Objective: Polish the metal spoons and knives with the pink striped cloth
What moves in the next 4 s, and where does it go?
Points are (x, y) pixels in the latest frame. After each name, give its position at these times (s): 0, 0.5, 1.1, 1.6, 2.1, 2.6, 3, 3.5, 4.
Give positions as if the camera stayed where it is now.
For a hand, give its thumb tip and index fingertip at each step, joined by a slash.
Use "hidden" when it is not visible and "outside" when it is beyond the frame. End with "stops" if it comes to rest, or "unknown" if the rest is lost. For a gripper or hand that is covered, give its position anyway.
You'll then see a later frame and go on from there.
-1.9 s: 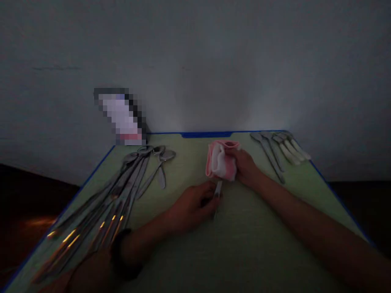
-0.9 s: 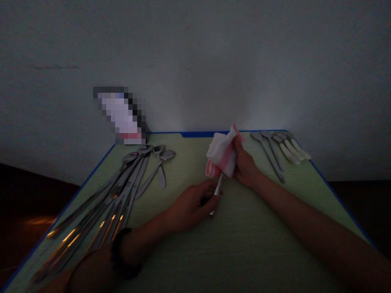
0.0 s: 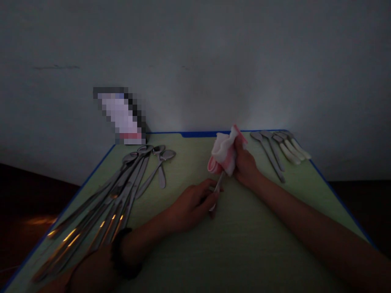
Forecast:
pink and white striped cloth: (224, 152) (220, 157) (219, 164) (186, 157) (200, 151) (225, 142) (220, 145) (212, 157) (203, 168)
round-bowled metal spoon: (221, 177) (224, 171) (219, 153) (172, 134) (157, 120) (188, 113) (189, 120) (187, 129) (198, 138)
left hand: (218, 196)/(223, 197) (222, 199)/(218, 209) (183, 157)/(189, 171) (137, 86)/(146, 93) (49, 73)/(53, 99) (138, 82)/(157, 94) (151, 105)/(158, 120) (152, 119)/(158, 125) (181, 132)/(179, 139)
right hand: (239, 138)/(226, 145) (232, 142)/(221, 153) (219, 141)/(215, 156) (167, 133)/(177, 150) (195, 141)/(194, 150) (213, 126)/(213, 137) (199, 128)/(212, 144) (189, 142)/(201, 154) (188, 146)/(194, 157)

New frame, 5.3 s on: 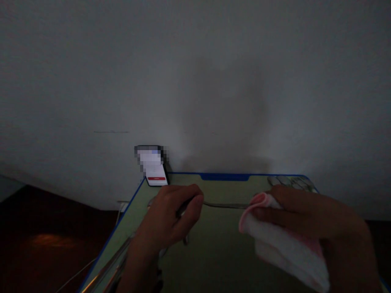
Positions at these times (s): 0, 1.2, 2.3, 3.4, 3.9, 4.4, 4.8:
pink and white striped cloth: (282, 243) (250, 245) (268, 232) (252, 210) (245, 170) (237, 170) (239, 168)
round-bowled metal spoon: (229, 206) (238, 206) (227, 212) (216, 181) (201, 198) (195, 185) (207, 188)
left hand: (200, 198)/(198, 213) (223, 196)/(208, 214) (215, 207)/(201, 234) (210, 180)/(217, 179) (200, 180)/(208, 199) (201, 182)/(209, 178) (209, 195)/(213, 204)
right hand: (255, 212)/(262, 227) (224, 212)/(235, 221) (244, 211)/(251, 217) (236, 190)/(236, 200) (257, 155)/(239, 154) (239, 155)/(230, 154) (240, 157)/(233, 160)

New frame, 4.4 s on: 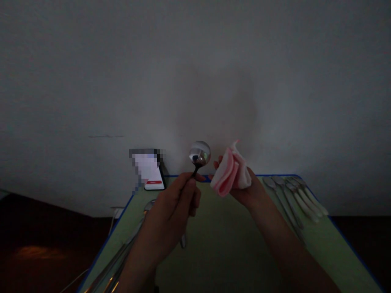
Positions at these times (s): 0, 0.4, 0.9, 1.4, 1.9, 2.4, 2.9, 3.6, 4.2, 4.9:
pink and white striped cloth: (231, 171) (233, 169) (230, 167) (212, 167) (214, 164) (214, 165) (219, 166) (215, 161) stops
round-bowled metal spoon: (191, 186) (202, 189) (201, 193) (198, 189) (203, 187) (201, 189) (207, 194) (202, 191) stops
left hand: (196, 183)/(204, 179) (203, 195)/(208, 205) (205, 197)/(206, 199) (206, 186)/(206, 200) (203, 193)/(206, 204) (204, 191)/(206, 204) (210, 195)/(213, 206) (206, 191)/(210, 198) (207, 193)/(209, 200) (207, 194)/(209, 200)
right hand: (233, 157)/(225, 156) (233, 158)/(227, 162) (238, 155)/(230, 158) (223, 163)/(219, 167) (224, 158)/(218, 164) (221, 164)/(217, 164) (223, 164)/(220, 172) (220, 163)/(216, 164) stops

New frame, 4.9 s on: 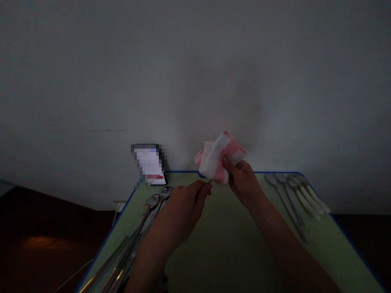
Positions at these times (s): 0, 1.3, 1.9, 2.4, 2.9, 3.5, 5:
pink and white striped cloth: (219, 157) (233, 190) stops
round-bowled metal spoon: (206, 187) (265, 227) (297, 234) (319, 208) (301, 197) (297, 195) (297, 195)
left hand: (209, 189)/(210, 195) (254, 241)/(258, 240) (306, 262)/(299, 265) (278, 212)/(276, 209) (282, 203)/(282, 190) (287, 198)/(286, 186) (293, 203)/(296, 189)
right hand: (224, 160)/(220, 163) (284, 223)/(269, 217) (302, 234)/(295, 235) (319, 213)/(319, 220) (300, 203)/(304, 208) (298, 196)/(297, 200) (307, 193)/(305, 186)

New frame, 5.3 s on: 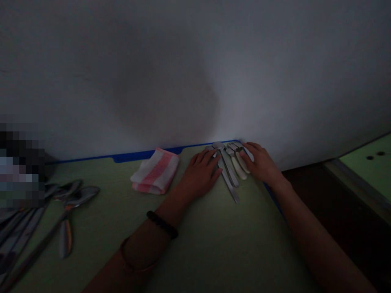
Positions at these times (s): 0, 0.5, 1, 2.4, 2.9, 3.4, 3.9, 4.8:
pink and white striped cloth: (155, 171) (155, 171) (155, 171) (151, 175) (162, 173) (175, 165) (171, 168) (164, 178)
round-bowled metal spoon: outside outside outside hidden (70, 280) (125, 244) (137, 237) (131, 236)
left hand: (221, 170)/(223, 157) (217, 169)/(214, 154) (184, 215)/(188, 196) unknown
right hand: (242, 155)/(241, 145) (237, 161)/(240, 146) (201, 196)/(195, 181) (149, 202)/(143, 184) (167, 186)/(165, 180) (172, 182)/(176, 173) (172, 178)/(174, 174) (169, 188)/(169, 175)

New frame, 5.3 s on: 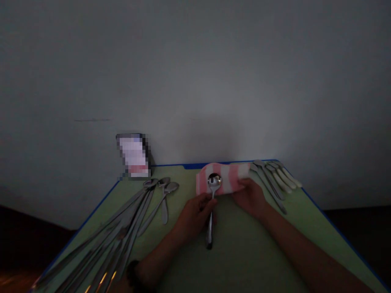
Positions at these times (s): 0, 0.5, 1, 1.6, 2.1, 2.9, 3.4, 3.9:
left hand: (217, 202)/(216, 208) (219, 206)/(220, 211) (221, 211)/(221, 215) (217, 206)/(218, 211) (218, 208)/(219, 213) stops
right hand: (240, 176)/(225, 176) (228, 188)/(223, 184) (227, 181)/(224, 179) (226, 184)/(223, 181) (233, 177)/(226, 175) (230, 179)/(225, 179) (232, 176)/(225, 178) (232, 177)/(224, 178)

